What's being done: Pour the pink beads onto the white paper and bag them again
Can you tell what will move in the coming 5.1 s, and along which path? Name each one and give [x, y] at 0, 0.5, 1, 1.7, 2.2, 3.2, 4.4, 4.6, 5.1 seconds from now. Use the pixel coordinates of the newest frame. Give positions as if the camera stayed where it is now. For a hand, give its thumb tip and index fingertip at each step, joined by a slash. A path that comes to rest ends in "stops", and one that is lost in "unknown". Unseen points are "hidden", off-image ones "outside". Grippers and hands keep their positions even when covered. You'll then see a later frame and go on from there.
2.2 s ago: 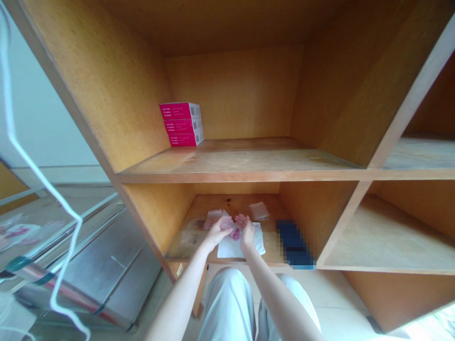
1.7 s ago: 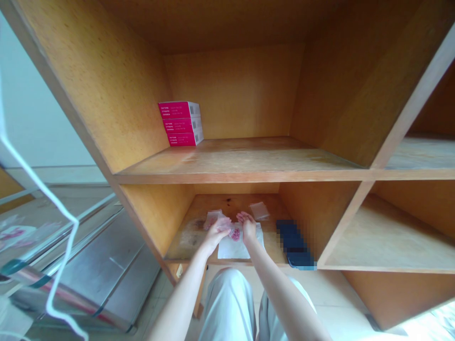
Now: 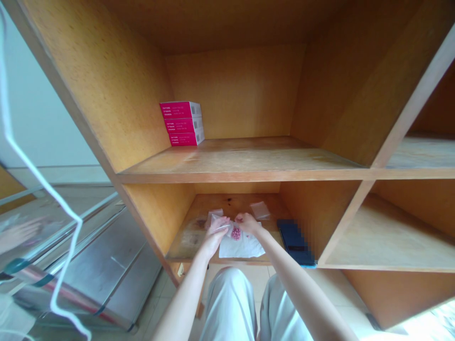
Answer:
small clear zip bag: [222, 224] [224, 221] [225, 223] [229, 237] [232, 242] [233, 250] [235, 256] stops
left hand: [227, 229]/[226, 219] [227, 226]/[225, 211] [224, 226]/[224, 215] [225, 229]/[228, 227] [227, 230]/[228, 231] [228, 236]/[229, 239] [232, 240]/[233, 242] stops
right hand: [235, 221]/[237, 225] [234, 220]/[235, 220] [238, 218]/[240, 219] [234, 225]/[232, 227] [238, 227]/[241, 234] [240, 233]/[242, 239] [237, 239]/[239, 245] stops

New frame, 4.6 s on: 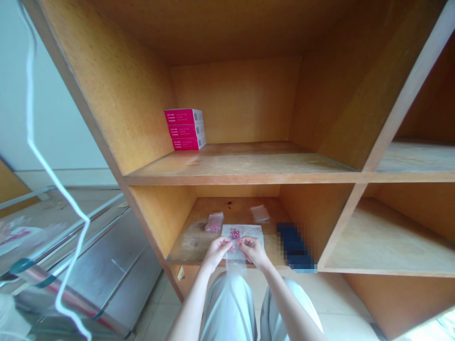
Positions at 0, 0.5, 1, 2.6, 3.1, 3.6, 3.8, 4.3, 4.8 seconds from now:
small clear zip bag: [235, 258] [235, 259] [236, 257] [256, 207] [258, 210] stops
left hand: [233, 243]/[233, 246] [235, 245]/[235, 246] [233, 242]/[233, 246] [225, 235]/[228, 233] [226, 235]/[228, 234] [225, 235]/[227, 233] [223, 235]/[225, 232] [217, 232]/[219, 229] [217, 233]/[219, 228]
right hand: [238, 241]/[238, 248] [237, 243]/[238, 249] [241, 240]/[243, 251] [256, 204]/[259, 199] unknown

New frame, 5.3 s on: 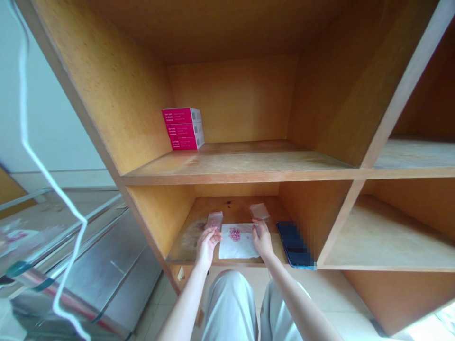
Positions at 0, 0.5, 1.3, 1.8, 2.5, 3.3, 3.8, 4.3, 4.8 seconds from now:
small clear zip bag: [214, 220] [211, 215] [206, 208] [217, 216] [221, 228] [221, 235] stops
right hand: [255, 227]/[251, 221] [256, 230]/[252, 223] [257, 229]/[252, 223] [256, 229]/[251, 223] [231, 227]/[232, 227] [224, 235]/[225, 233] [228, 236]/[223, 237] stops

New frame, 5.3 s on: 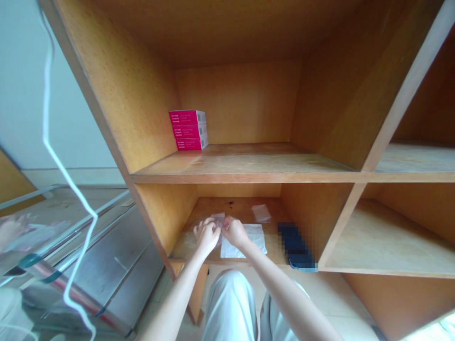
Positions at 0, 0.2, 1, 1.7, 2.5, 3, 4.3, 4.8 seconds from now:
small clear zip bag: [220, 230] [219, 226] [224, 226] [223, 225] [223, 224] [226, 226] [236, 228] [229, 226]
left hand: [216, 228]/[218, 232] [216, 226]/[218, 230] [219, 222]/[222, 226] [229, 232]/[229, 216] [227, 229]/[225, 219] [228, 233]/[226, 222] [237, 232]/[234, 223] [234, 233]/[230, 224]
right hand: [226, 227]/[223, 228] [224, 226]/[219, 229] [230, 227]/[227, 233] [227, 227]/[226, 226] [236, 223]/[234, 225] [250, 216]/[242, 217] [257, 219]/[248, 217] [257, 218]/[249, 217]

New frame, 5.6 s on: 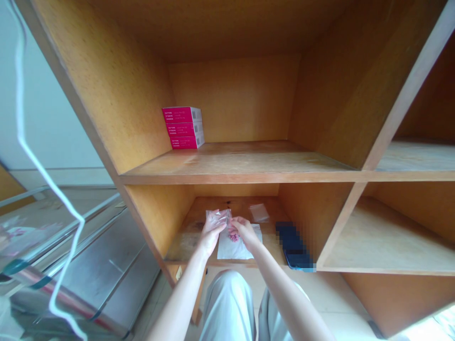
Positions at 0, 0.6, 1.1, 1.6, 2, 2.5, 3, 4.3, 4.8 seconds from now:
small clear zip bag: [219, 219] [227, 222] [230, 224] [229, 232] [230, 232] [231, 236] [231, 238] [231, 231] [228, 225]
left hand: [225, 225]/[219, 212] [222, 226]/[221, 216] [218, 225]/[219, 225] [226, 220]/[227, 220] [226, 220]/[226, 221] [233, 225]/[233, 225] [233, 225]/[233, 227] [227, 234]/[228, 230] [225, 229]/[226, 226]
right hand: [232, 220]/[231, 223] [238, 218]/[238, 218] [240, 219]/[240, 219] [236, 223]/[235, 224] [238, 220]/[239, 224] [236, 223]/[237, 226] [235, 226]/[235, 228] [240, 218]/[237, 221] [237, 230]/[233, 224]

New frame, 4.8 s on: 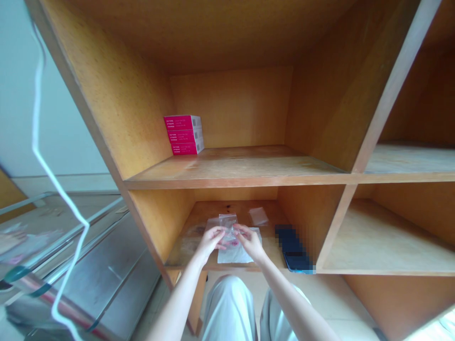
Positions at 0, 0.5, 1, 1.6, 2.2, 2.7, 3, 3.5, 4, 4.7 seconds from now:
small clear zip bag: [228, 228] [256, 210] [257, 214] stops
small clear zip bag: [213, 223] [213, 223] [213, 223] [213, 223] [213, 223] [214, 223] [214, 224] [207, 216] [218, 221] [214, 237]
left hand: [225, 232]/[226, 230] [214, 234]/[215, 234] [214, 236]/[215, 236] [214, 236]/[215, 235] [213, 232]/[212, 226] [219, 232]/[219, 231] [216, 225]/[216, 227] [199, 213]/[198, 213] [206, 219]/[207, 218] [213, 238]/[207, 234]
right hand: [236, 233]/[233, 227] [258, 211]/[259, 207] [259, 215]/[258, 211] [260, 216]/[260, 212] [255, 229]/[251, 221] [253, 234]/[249, 228] [254, 234]/[250, 229] [256, 232]/[252, 227] [232, 223]/[230, 219] [224, 237]/[225, 234]

